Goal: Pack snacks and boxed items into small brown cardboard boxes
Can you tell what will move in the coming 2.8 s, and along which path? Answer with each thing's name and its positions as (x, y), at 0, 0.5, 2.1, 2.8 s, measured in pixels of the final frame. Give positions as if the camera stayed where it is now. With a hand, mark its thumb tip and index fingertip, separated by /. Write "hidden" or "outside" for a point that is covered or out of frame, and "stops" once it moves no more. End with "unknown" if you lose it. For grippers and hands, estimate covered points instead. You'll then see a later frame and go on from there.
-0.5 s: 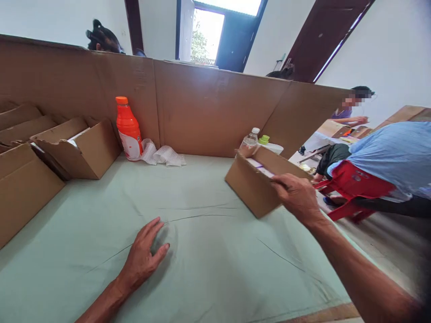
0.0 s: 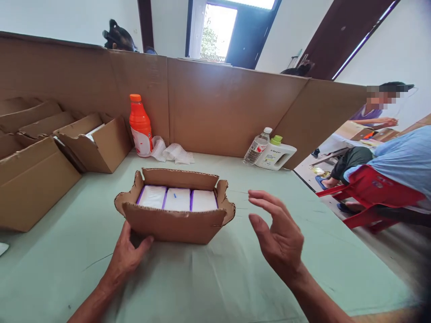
cardboard box of purple tissue packs: (175, 208) (174, 199) hidden (162, 201)
left hand: (151, 232)/(142, 217) (148, 219)/(141, 205) unknown
right hand: (246, 215)/(243, 203) (209, 230)/(201, 220) (192, 161)/(190, 159) (185, 161)/(184, 157)

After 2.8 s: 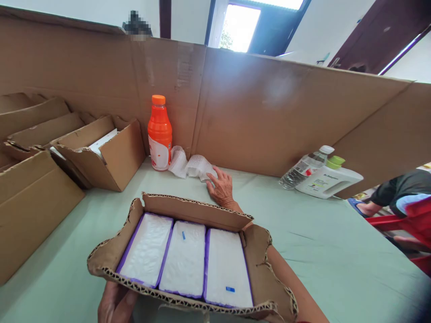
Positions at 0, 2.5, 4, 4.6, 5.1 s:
cardboard box of purple tissue packs: (187, 260) (193, 255) (176, 249) (188, 234) (210, 204)
long bubble wrap strip: (178, 162) (180, 161) (304, 264) stops
curled bubble wrap strip: (201, 167) (220, 172) (220, 172) (220, 172) hidden
left hand: (133, 275)/(127, 251) (135, 272)/(133, 245) unknown
right hand: (208, 181)/(206, 175) (185, 180)/(175, 178) (224, 309)/(223, 258) (233, 281)/(229, 255) (234, 256)/(238, 226)

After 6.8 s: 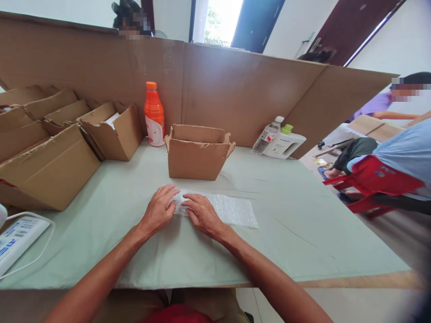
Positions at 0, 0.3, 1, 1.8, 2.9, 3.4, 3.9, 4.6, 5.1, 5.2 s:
long bubble wrap strip: (215, 208) (205, 204) (208, 205) (178, 197) (180, 199) (179, 198) (178, 200) (181, 202) stops
left hand: (170, 201)/(178, 192) (177, 207)/(182, 198) (175, 207)/(180, 200) (166, 195)/(165, 185) (167, 200)/(166, 201) (160, 198)/(162, 200) (162, 198)/(164, 192) (164, 203)/(166, 203) stops
right hand: (187, 211)/(179, 207) (222, 215)/(216, 205) (248, 209)/(249, 207) (178, 209)/(175, 197) (191, 205)/(184, 203) (197, 200)/(191, 199) (193, 204)/(188, 202) (198, 201)/(197, 191) (208, 194)/(205, 189) (212, 175)/(210, 168)

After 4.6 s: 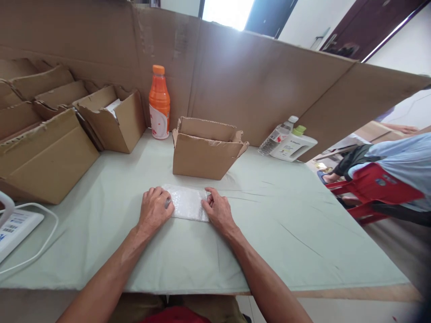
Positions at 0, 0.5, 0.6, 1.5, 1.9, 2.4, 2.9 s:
long bubble wrap strip: (187, 203) (189, 206) (189, 206) (188, 210) (190, 212) (188, 211) (187, 212)
left hand: (167, 202)/(170, 202) (167, 202)/(171, 204) (167, 202)/(171, 204) (165, 199)/(166, 194) (169, 202)/(169, 202) (167, 199)/(167, 192) (164, 203)/(171, 206)
right hand: (204, 202)/(203, 191) (215, 195)/(211, 190) (223, 177)/(221, 168) (234, 192)/(230, 190) (205, 207)/(206, 194) (211, 212)/(210, 195) (207, 219)/(199, 214)

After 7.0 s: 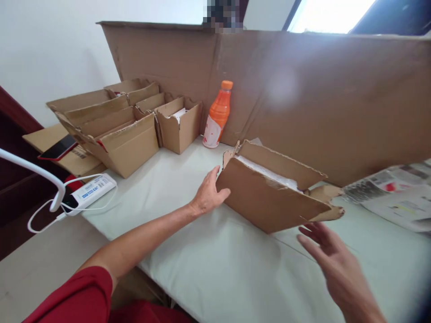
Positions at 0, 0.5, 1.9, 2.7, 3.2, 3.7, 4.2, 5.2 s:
cardboard box of purple tissue packs: (273, 191) (192, 170) (144, 148) stops
long bubble wrap strip: (268, 174) (187, 163) (141, 145) (141, 145) (141, 145) (141, 145) (139, 145) (245, 153)
left hand: (229, 189)/(221, 165) (169, 212)/(157, 189) (189, 176)/(194, 175) (186, 175)/(192, 173) (186, 175)/(191, 174) (182, 170)/(188, 166) stops

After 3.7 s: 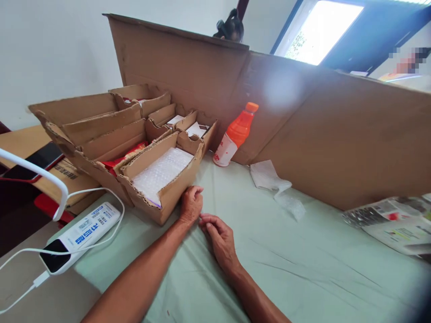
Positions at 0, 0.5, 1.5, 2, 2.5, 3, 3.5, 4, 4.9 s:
long bubble wrap strip: (162, 173) (160, 174) (284, 190) (263, 187) (263, 187) (263, 187) hidden hidden hidden
folded bubble wrap piece: (197, 130) (197, 130) (197, 130) (193, 135) (212, 117) (274, 181) hidden hidden hidden
small bubble wrap piece: (175, 119) (175, 119) (175, 119) (175, 119) (175, 119) (175, 119) (175, 119) (172, 119) (166, 119)
right hand: (209, 221)/(202, 219) (175, 158)/(177, 156) (289, 155)/(295, 156) (199, 136)/(188, 135) (227, 120)/(226, 123) (297, 168)/(301, 172) (178, 120)/(171, 117) (164, 129)/(162, 133) (173, 111)/(169, 114)

